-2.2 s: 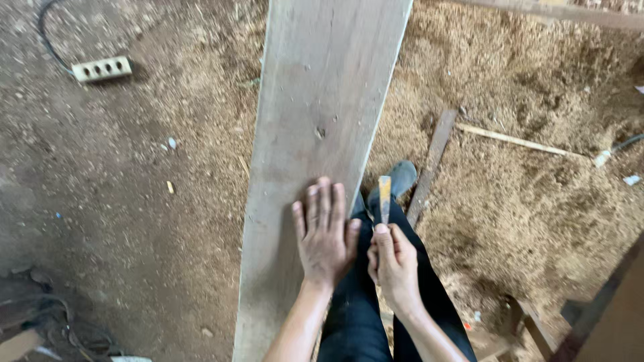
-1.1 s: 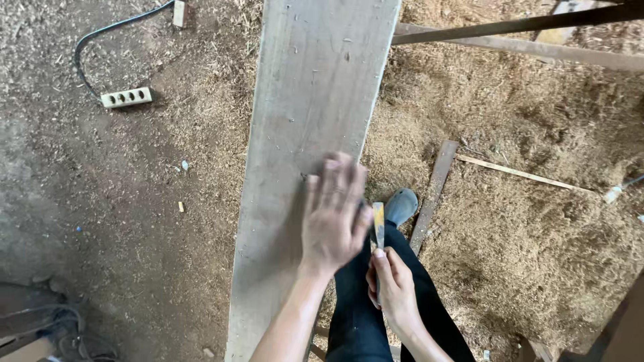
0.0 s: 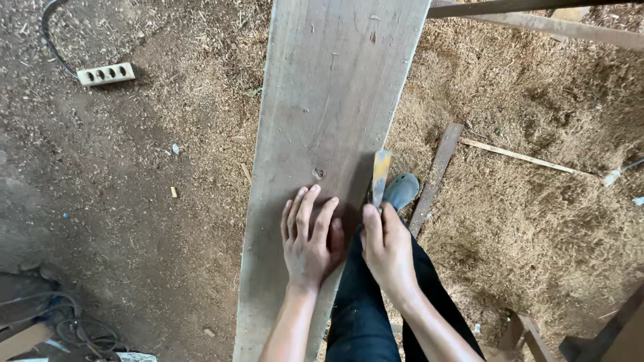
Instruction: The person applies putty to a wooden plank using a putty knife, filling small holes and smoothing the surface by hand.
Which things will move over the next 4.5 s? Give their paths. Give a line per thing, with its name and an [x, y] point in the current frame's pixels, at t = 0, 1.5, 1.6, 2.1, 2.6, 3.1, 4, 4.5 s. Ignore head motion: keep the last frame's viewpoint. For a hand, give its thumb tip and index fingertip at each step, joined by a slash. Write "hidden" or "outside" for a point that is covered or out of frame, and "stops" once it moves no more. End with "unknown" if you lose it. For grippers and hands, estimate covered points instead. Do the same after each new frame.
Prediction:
putty knife with yellow-stained blade and dark handle: [377, 191] [385, 178] [401, 158] [389, 166] [392, 161] [381, 192] [385, 195] [394, 158]
left hand: [333, 220]/[331, 200] [350, 164]/[348, 144] [352, 164]/[351, 143] stops
right hand: [366, 222]/[367, 237] [383, 201]/[380, 198] [388, 195]/[382, 199] [380, 204]/[388, 191] [382, 195]/[382, 190] [381, 193]/[381, 187] [380, 212]/[376, 212] [385, 201]/[389, 207]

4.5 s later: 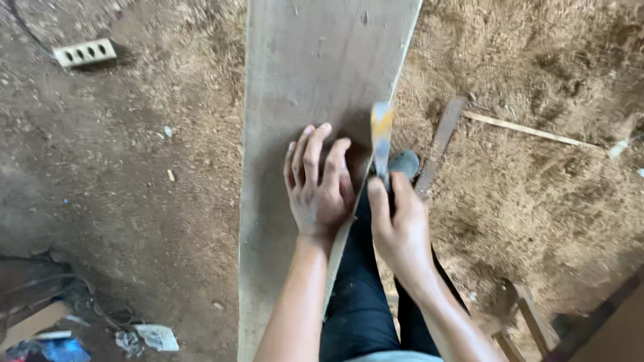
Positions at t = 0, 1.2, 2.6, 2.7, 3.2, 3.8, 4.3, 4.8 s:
putty knife with yellow-stained blade and dark handle: [381, 154] [365, 156] [385, 150] [380, 171] [368, 203] [354, 249] [348, 248] [338, 295]
left hand: [334, 161]/[340, 142] [334, 166]/[336, 146] [331, 163]/[339, 140] [330, 161]/[338, 139] [329, 212]/[332, 195] [323, 236]/[326, 216] [319, 251]/[320, 234] [310, 267]/[315, 249]
right hand: [373, 200]/[377, 204] [367, 193]/[371, 201] [379, 187]/[383, 194] [376, 200]/[377, 204] [363, 218]/[368, 220] [352, 254]/[357, 255] [344, 271]/[348, 272] [336, 295]/[342, 299]

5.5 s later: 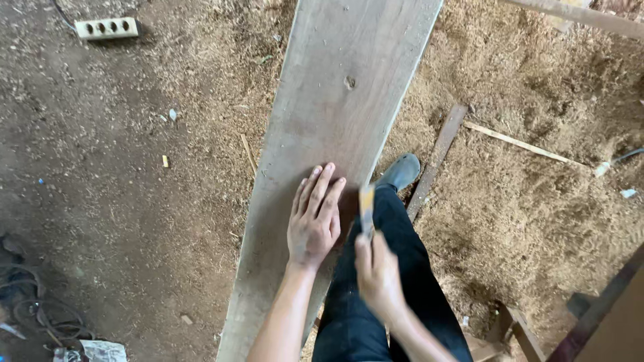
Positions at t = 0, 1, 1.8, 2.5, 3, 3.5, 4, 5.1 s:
putty knife with yellow-stained blade and dark handle: [367, 221] [439, 220] [385, 177] [384, 177] [344, 147] [358, 202] [355, 219] [337, 175]
left hand: [333, 203]/[341, 180] [381, 226]/[367, 218] [397, 188]/[411, 171] [381, 182]/[389, 164] [349, 194]/[354, 187] [367, 180]/[351, 155] [350, 157]/[356, 150] [323, 240]/[310, 271]
right hand: [361, 237]/[360, 244] [454, 218]/[439, 201] [403, 165]/[402, 151] [407, 157]/[398, 151] [363, 148]/[381, 131] [365, 194]/[359, 177] [366, 222]/[361, 209] [351, 173]/[364, 165]

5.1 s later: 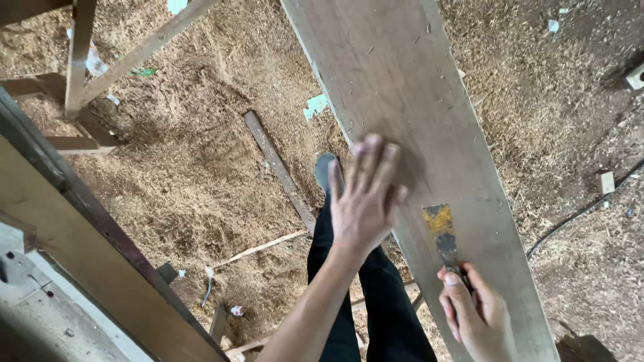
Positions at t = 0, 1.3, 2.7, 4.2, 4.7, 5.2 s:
putty knife with yellow-stained blade and dark handle: [447, 250] [391, 234] [425, 300] [393, 238] [383, 210] [359, 172]
left hand: [405, 184]/[388, 142] [399, 253]/[413, 266] [440, 325]/[441, 350] [405, 252]/[412, 274] [392, 225]/[403, 247] [369, 195]/[384, 219]
right hand: [447, 272]/[435, 275] [389, 248]/[395, 237] [424, 316]/[430, 304] [392, 261]/[397, 254] [383, 238]/[390, 230] [369, 209]/[373, 196]

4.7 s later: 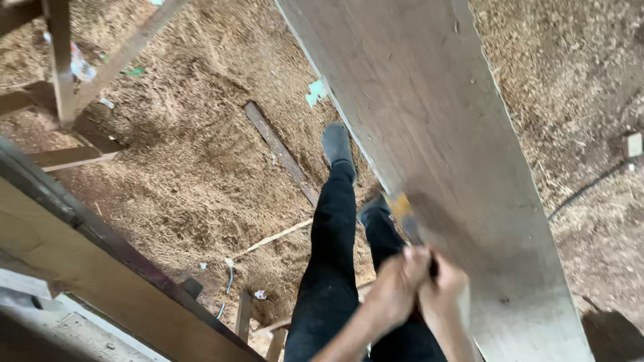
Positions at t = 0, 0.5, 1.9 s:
putty knife with yellow-stained blade and dark handle: [410, 227] [382, 190] [392, 225]
left hand: [423, 250]/[435, 268] [395, 217]/[412, 238] [410, 250]/[411, 265]
right hand: [411, 255]/[417, 244] [395, 228]/[398, 213] [402, 257]/[407, 237]

